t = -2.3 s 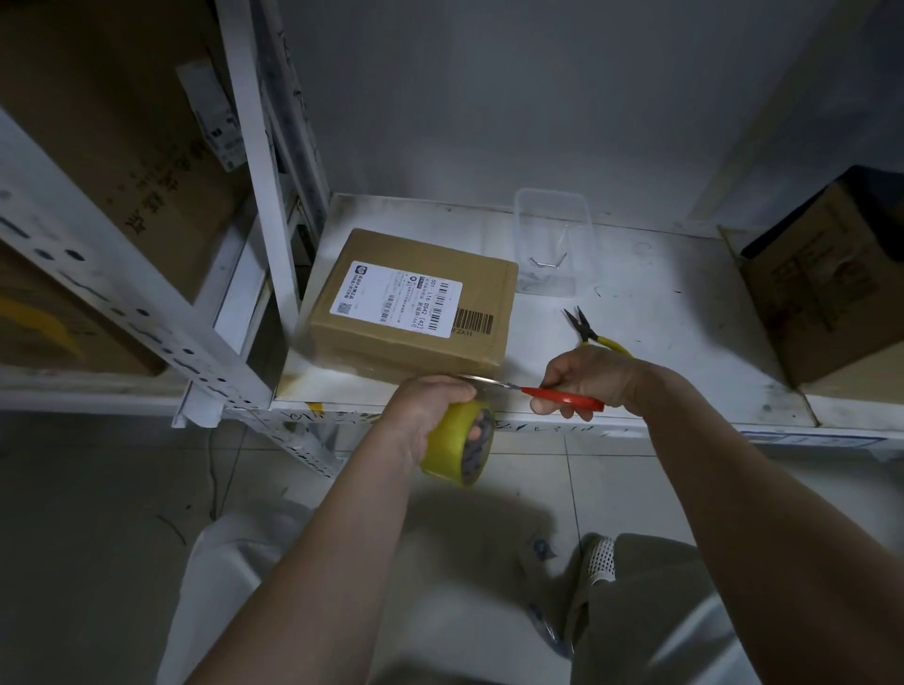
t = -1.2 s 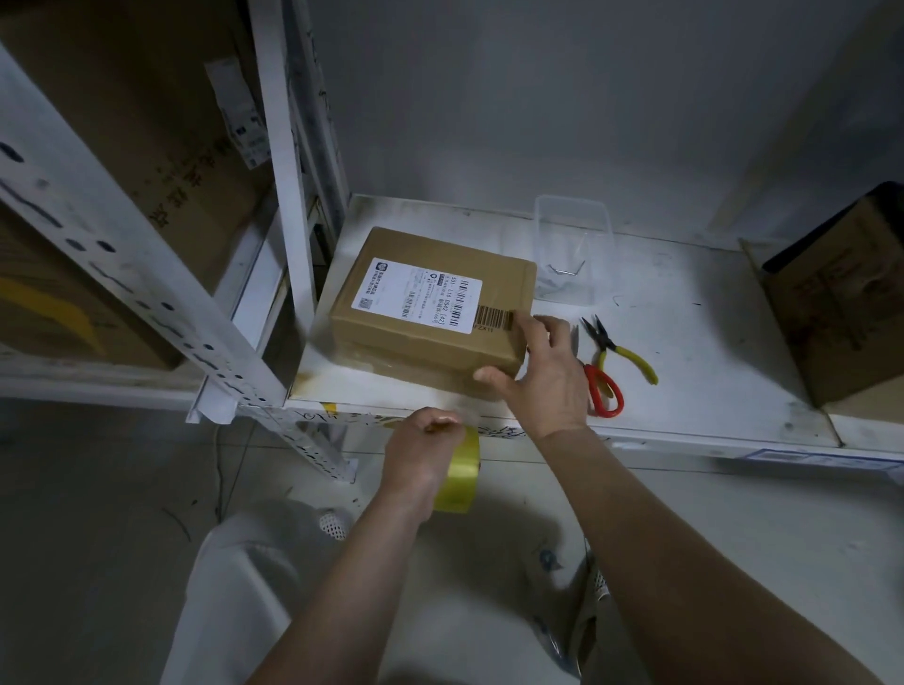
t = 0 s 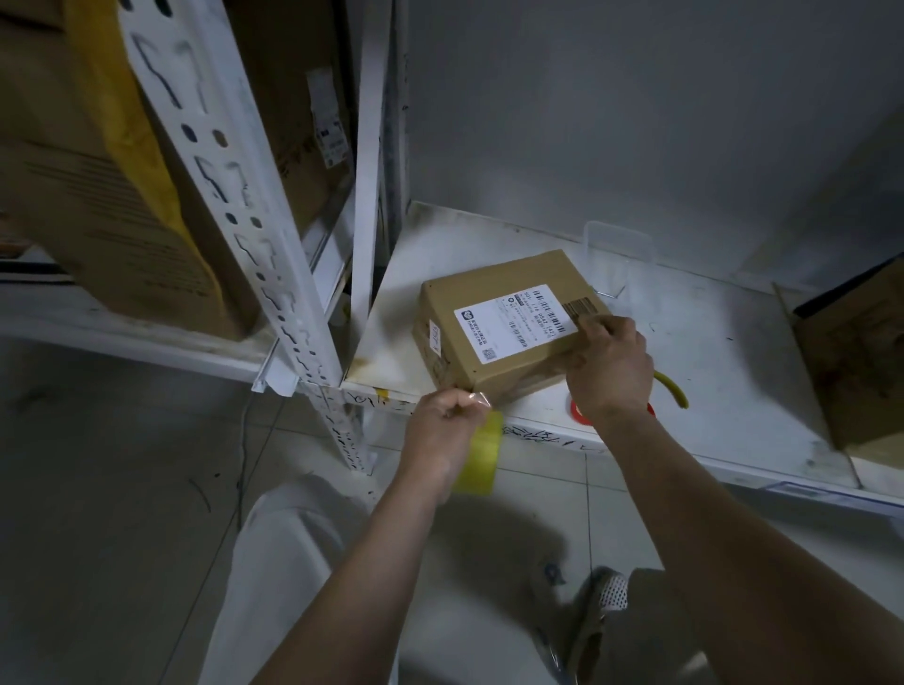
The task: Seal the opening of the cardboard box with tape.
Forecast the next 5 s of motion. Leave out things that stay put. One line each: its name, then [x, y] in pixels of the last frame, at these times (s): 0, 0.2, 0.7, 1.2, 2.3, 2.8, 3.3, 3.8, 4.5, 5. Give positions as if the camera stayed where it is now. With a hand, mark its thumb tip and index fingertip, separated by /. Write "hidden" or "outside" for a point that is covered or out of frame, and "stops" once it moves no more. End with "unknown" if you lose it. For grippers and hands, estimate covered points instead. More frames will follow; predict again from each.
small cardboard box with white shipping label: [508, 325] [510, 320] [510, 320] [510, 320] [510, 320] [510, 320] [497, 317] [515, 326] [524, 331] [527, 333]
yellowish roll of packing tape: [479, 452] [480, 457] [492, 470] [463, 436] [438, 402] [437, 402] [434, 417] [521, 457] [515, 461] [514, 468]
left hand: [486, 403]/[491, 408] [483, 400]/[490, 409] [502, 428]/[490, 409] [481, 416]/[476, 426] [463, 354]/[423, 375] [459, 356]/[423, 375] [463, 365]/[442, 371] [571, 416]/[530, 404] [551, 439]/[547, 442] [544, 440]/[539, 453]
right hand: [581, 354]/[584, 318] [516, 357]/[517, 362] [469, 401]/[479, 405] [481, 366]/[489, 377] [489, 343]/[500, 361] [489, 343]/[502, 356] [472, 339]/[514, 315] [527, 336]/[532, 315] [517, 368]/[534, 315] [526, 388]/[552, 341]

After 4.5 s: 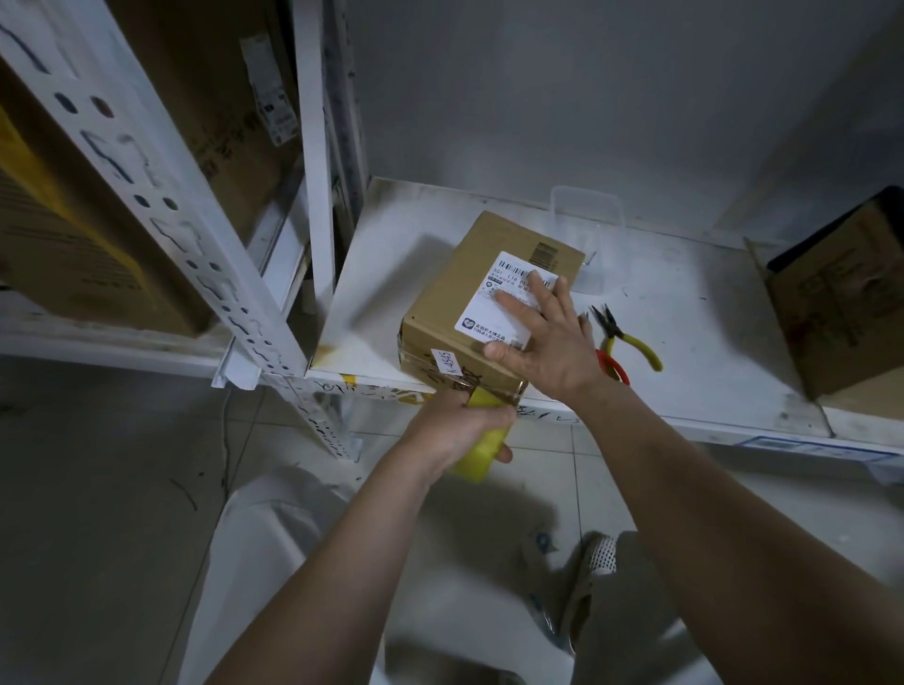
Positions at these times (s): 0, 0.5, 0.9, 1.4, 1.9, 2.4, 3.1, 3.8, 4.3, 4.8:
yellowish roll of packing tape: [483, 438] [483, 445] [497, 430] [483, 442] [493, 444] [488, 443] [480, 447] [462, 452] [433, 463] [417, 429]
red-handled scissors: [605, 362] [605, 362] [605, 362] [605, 362] [605, 362] [586, 354] [631, 431] [553, 415] [563, 452] [603, 411]
left hand: [518, 413]/[514, 416] [512, 415]/[507, 428] [522, 410]/[523, 410] [508, 419]/[506, 418] [521, 426]/[506, 391] [513, 411]/[502, 396] [504, 389]/[501, 390] [486, 406]/[479, 404] [465, 415]/[457, 410] [424, 376]/[431, 381]
right hand: [481, 343]/[498, 287] [489, 363]/[517, 313] [486, 366]/[518, 299] [487, 367]/[517, 301] [607, 368]/[607, 325] [573, 364]/[606, 368] [609, 441]/[589, 436] [536, 413]/[542, 426] [539, 466]/[568, 463] [587, 411]/[623, 403]

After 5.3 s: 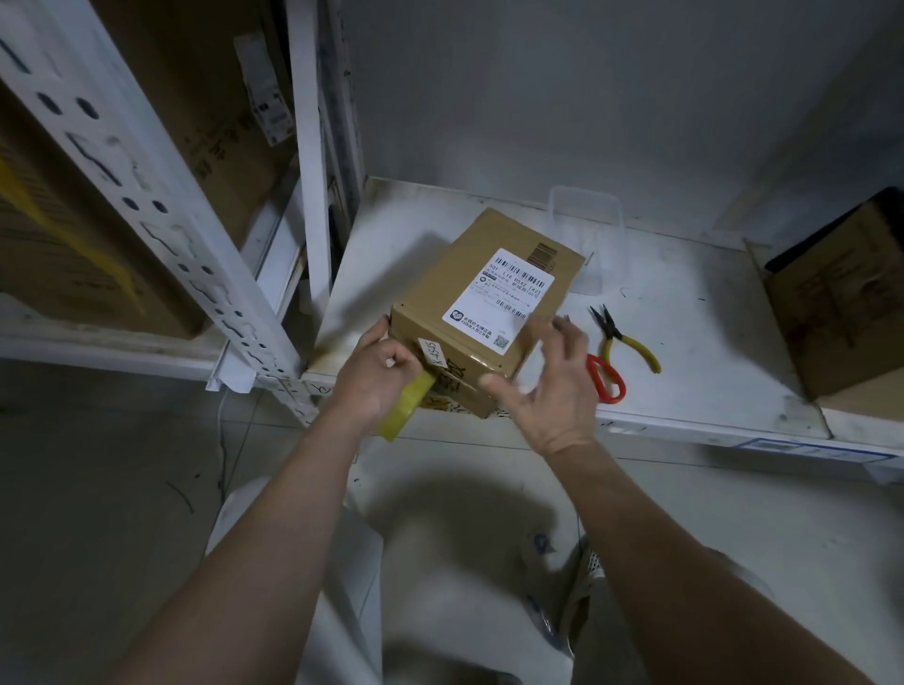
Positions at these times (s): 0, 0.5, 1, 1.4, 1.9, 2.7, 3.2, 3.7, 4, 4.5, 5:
small cardboard box with white shipping label: [484, 308] [488, 306] [475, 335] [499, 316] [513, 309] [506, 302] [506, 302] [506, 302] [506, 302] [506, 302] [491, 302]
yellowish roll of packing tape: [405, 404] [436, 442] [445, 464] [436, 465] [469, 463] [470, 461] [433, 419] [448, 392] [448, 392] [448, 397] [437, 422]
left hand: [419, 365]/[418, 373] [443, 402]/[447, 411] [454, 402]/[463, 414] [453, 409]/[460, 421] [481, 400]/[493, 415] [513, 436]/[500, 432] [471, 350]/[427, 389] [480, 345]/[437, 358] [482, 348]/[436, 360] [486, 359]/[436, 362] [489, 375]/[463, 369]
right hand: [479, 371]/[526, 320] [563, 375]/[545, 305] [526, 344]/[535, 346] [573, 378]/[560, 326] [606, 347]/[606, 330] [476, 381]/[486, 387] [509, 324]/[516, 342] [524, 331]/[525, 345] [520, 329]/[524, 341] [518, 329]/[522, 343] [522, 338]/[571, 322]

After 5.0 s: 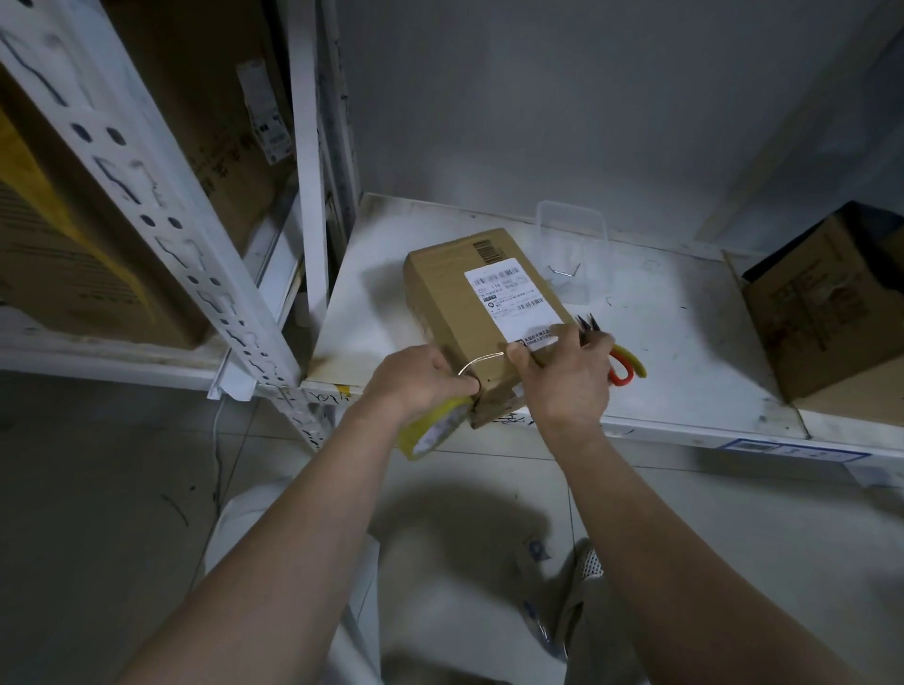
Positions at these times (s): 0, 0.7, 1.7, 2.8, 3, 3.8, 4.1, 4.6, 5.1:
small cardboard box with white shipping label: [483, 311] [451, 312] [457, 313] stops
yellowish roll of packing tape: [434, 425] [476, 443] [483, 447] [498, 444] [496, 445] [494, 446] [496, 450] [485, 458] [470, 452]
red-handled scissors: [616, 367] [616, 367] [616, 367] [584, 353] [586, 348] [617, 360] [649, 446] [594, 421] [580, 413]
left hand: [482, 380]/[457, 375] [521, 414]/[492, 390] [513, 432]/[499, 403] [527, 404]/[506, 398] [524, 403]/[507, 399] [510, 410]/[505, 401] [520, 399]/[510, 401] [515, 411]/[502, 409] [501, 411]/[491, 406]
right hand: [513, 344]/[559, 329] [497, 324]/[526, 299] [482, 373]/[513, 310] [595, 366]/[606, 364] [565, 373]/[597, 370] [572, 366]/[586, 365] [624, 463]/[599, 462] [556, 424]/[563, 438] [541, 420]/[553, 423]

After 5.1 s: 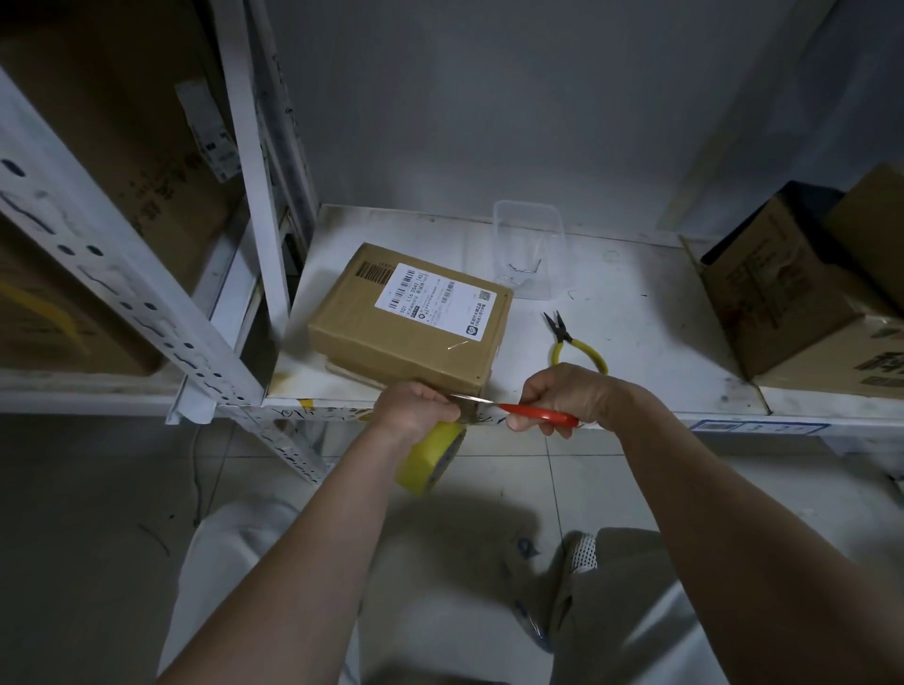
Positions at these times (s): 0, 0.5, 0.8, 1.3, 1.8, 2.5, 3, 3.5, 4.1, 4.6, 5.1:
small cardboard box with white shipping label: [411, 319] [411, 319] [411, 319] [426, 310] [450, 327] stops
yellowish roll of packing tape: [431, 456] [429, 463] [417, 458] [373, 436] [408, 454] [397, 448] [394, 437] [402, 438] [411, 433] [404, 434] [399, 455]
red-handled scissors: [520, 410] [570, 390] [555, 387] stops
left hand: [461, 413]/[450, 409] [451, 411]/[440, 412] [433, 405]/[425, 408] [378, 387]/[371, 393] [418, 404]/[407, 406] [392, 404]/[380, 387] [406, 410]/[412, 426] [400, 395]/[410, 403] [399, 387]/[410, 397] [410, 386]/[422, 399] [417, 412]/[421, 416]
right hand: [499, 419]/[514, 420] [559, 395]/[601, 386] [497, 353]/[527, 326] [504, 366]/[487, 312] [525, 365]/[505, 327] [391, 393]/[388, 391] [399, 360]/[395, 364] [391, 334]/[385, 340] [386, 334]/[385, 341] [387, 325]/[412, 312] [377, 334]/[415, 315]

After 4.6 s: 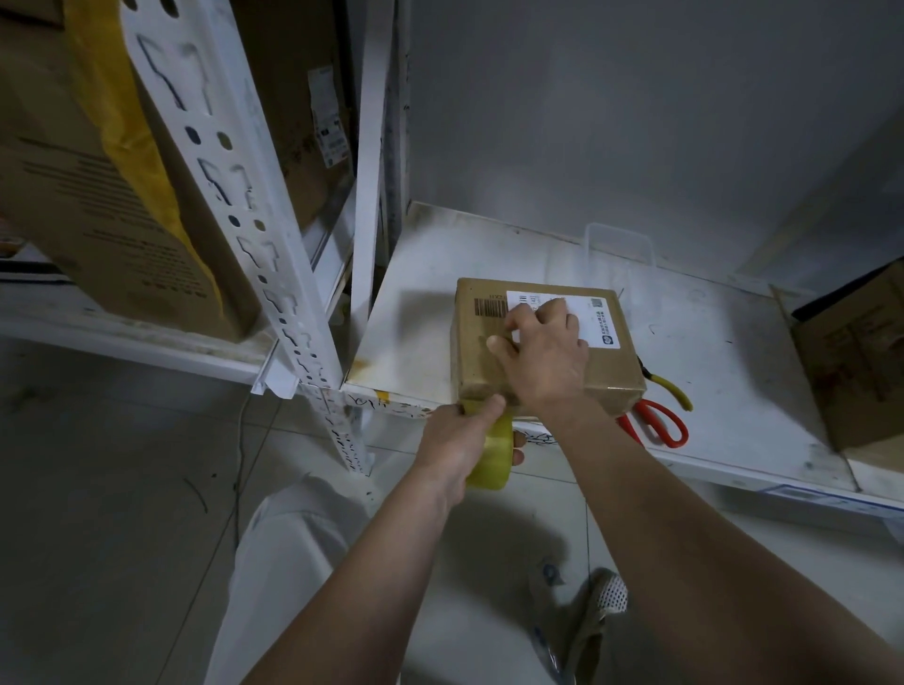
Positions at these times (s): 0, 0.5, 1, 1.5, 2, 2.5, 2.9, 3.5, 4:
yellowish roll of packing tape: [490, 446] [480, 466] [482, 458] [476, 466] [489, 473] [494, 474] [491, 476] [484, 473] [482, 477]
red-handled scissors: [650, 421] [650, 421] [650, 421] [650, 421] [650, 421] [636, 414] [685, 408] [592, 446] [550, 424]
left hand: [504, 400]/[511, 413] [504, 426]/[506, 431] [504, 430]/[503, 439] [497, 425]/[485, 438] [506, 437]/[479, 416] [511, 438]/[500, 427] [509, 440]/[490, 419] [493, 424]/[485, 421] [497, 424]/[489, 430]
right hand: [485, 334]/[508, 324] [473, 341]/[509, 327] [461, 390]/[509, 320] [467, 403]/[502, 326] [636, 380]/[644, 368] [616, 427]/[654, 411] [658, 411]/[688, 417] [574, 447]/[575, 455] [533, 426]/[544, 438]

